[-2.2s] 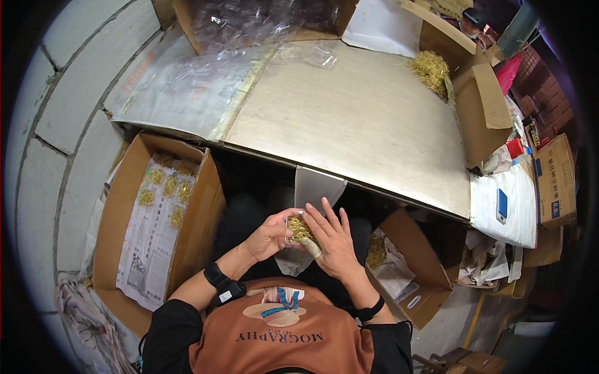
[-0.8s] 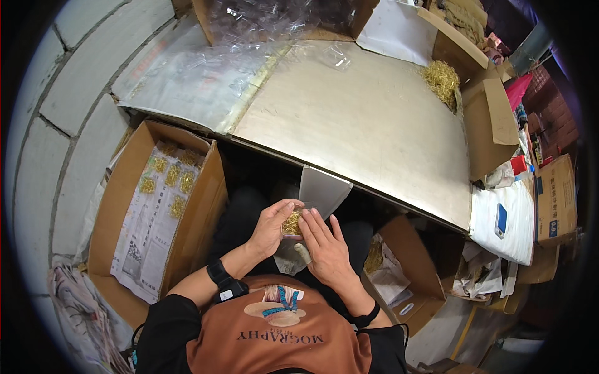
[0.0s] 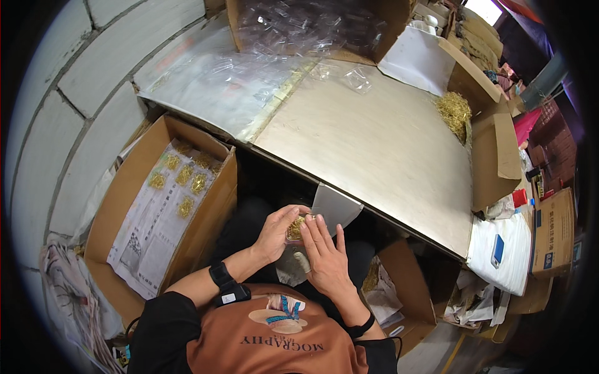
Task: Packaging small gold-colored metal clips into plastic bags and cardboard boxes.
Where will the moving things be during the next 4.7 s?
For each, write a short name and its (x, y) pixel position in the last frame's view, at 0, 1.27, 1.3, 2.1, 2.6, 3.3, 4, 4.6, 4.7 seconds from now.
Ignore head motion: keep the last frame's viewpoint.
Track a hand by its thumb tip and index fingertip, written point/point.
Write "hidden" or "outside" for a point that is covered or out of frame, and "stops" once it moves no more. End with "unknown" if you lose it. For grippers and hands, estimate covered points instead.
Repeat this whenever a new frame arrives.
small clear plastic case of gold clips: (296, 229) (169, 193) stops
wrapped magnet with a clump of gold clips: (455, 113) (455, 113) (455, 113) (455, 113) (455, 113) (447, 100) (392, 150) (436, 94) (439, 89)
left hand: (295, 209)/(306, 211) (210, 181)/(212, 171) (231, 171)/(235, 161) (270, 129)/(278, 128) (305, 151)/(314, 147) (312, 163)/(322, 153) (310, 158)/(321, 148) (312, 149)/(321, 131) (311, 148)/(320, 131)
right hand: (301, 254)/(305, 225) (336, 285)/(336, 271) (332, 285)/(332, 271) (364, 331)/(373, 319) (460, 178)/(458, 180) (443, 131)/(440, 127) (392, 193)/(386, 189) (428, 143)/(421, 140) (429, 139)/(424, 135)

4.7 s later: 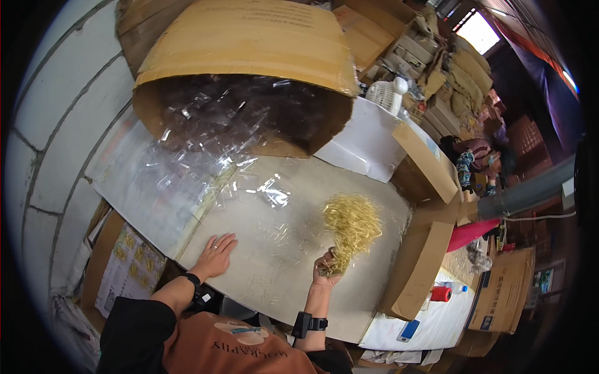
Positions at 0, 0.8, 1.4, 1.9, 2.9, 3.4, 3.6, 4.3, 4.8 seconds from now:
wrapped magnet with a clump of gold clips: (351, 227) (370, 256) (322, 213) (309, 205) (384, 230) (347, 185) (329, 171) (333, 171) (390, 210)
empty clear plastic case: (273, 192) (271, 185) (222, 182) hidden hidden hidden hidden hidden hidden
left hand: (228, 256)/(236, 240) (276, 206)/(291, 195) (225, 221)/(233, 204) (227, 249)/(229, 231) stops
right hand: (341, 251)/(336, 247) (363, 278)/(362, 271) (314, 235)/(311, 227) (315, 225)/(310, 220) (383, 246)/(387, 241) (360, 205)/(366, 201) (343, 192)/(348, 187) (354, 192)/(348, 187) (395, 233)/(389, 229)

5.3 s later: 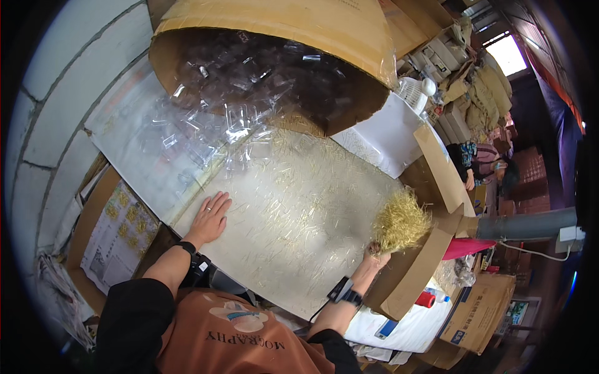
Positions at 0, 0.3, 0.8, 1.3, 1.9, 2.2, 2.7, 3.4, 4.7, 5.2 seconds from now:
wrapped magnet with a clump of gold clips: (401, 223) (390, 220) (402, 230) (407, 228) (405, 243) (394, 225) (343, 175) (317, 144) (409, 224) (381, 280)
right hand: (392, 245)/(389, 241) (388, 244)/(386, 238) (398, 249)/(395, 240) (403, 243)/(395, 241) (407, 255)/(405, 246) (403, 244)/(396, 235) (348, 200)/(337, 194) (328, 166)/(315, 159) (419, 242)/(424, 232) (392, 291)/(395, 285)

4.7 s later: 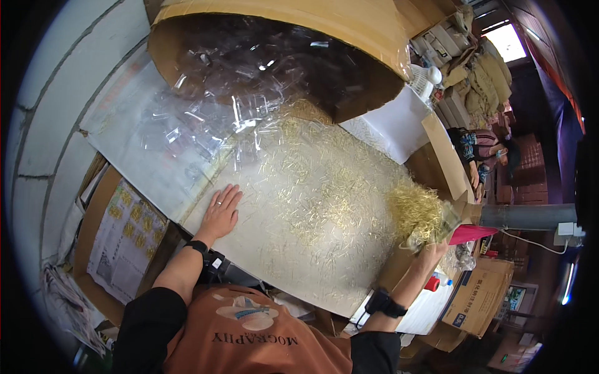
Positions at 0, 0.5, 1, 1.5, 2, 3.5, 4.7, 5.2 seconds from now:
wrapped magnet with a clump of gold clips: (419, 213) (390, 267) (378, 276) (380, 274) (411, 236) (415, 182) hidden hidden
left hand: (236, 212)/(240, 194) (234, 212)/(240, 193) (233, 212)/(239, 193) (232, 211)/(238, 191) (227, 212)/(234, 192) (231, 170)/(236, 164) (338, 351)/(336, 350) outside
right hand: (430, 232)/(435, 222) (402, 277)/(404, 272) (387, 286)/(389, 280) (390, 284)/(392, 278) (426, 252)/(430, 248) (247, 355)/(248, 354) outside outside

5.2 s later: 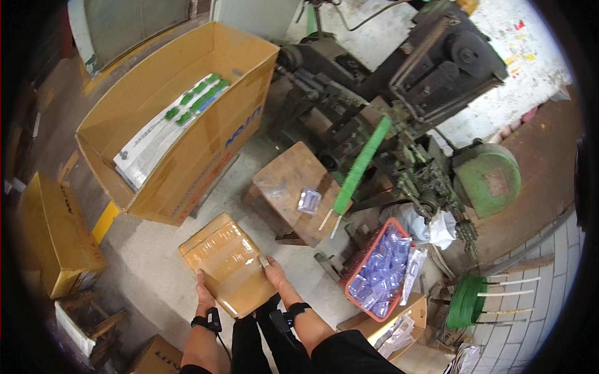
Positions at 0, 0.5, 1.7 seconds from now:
wooden stool with tape-covered seat: (227, 265) (188, 302) (229, 262)
left hand: (199, 271)/(208, 269) (166, 307)/(167, 316) (218, 191)/(219, 194)
right hand: (259, 262)/(262, 260) (211, 294)/(211, 292) (309, 225)/(303, 228)

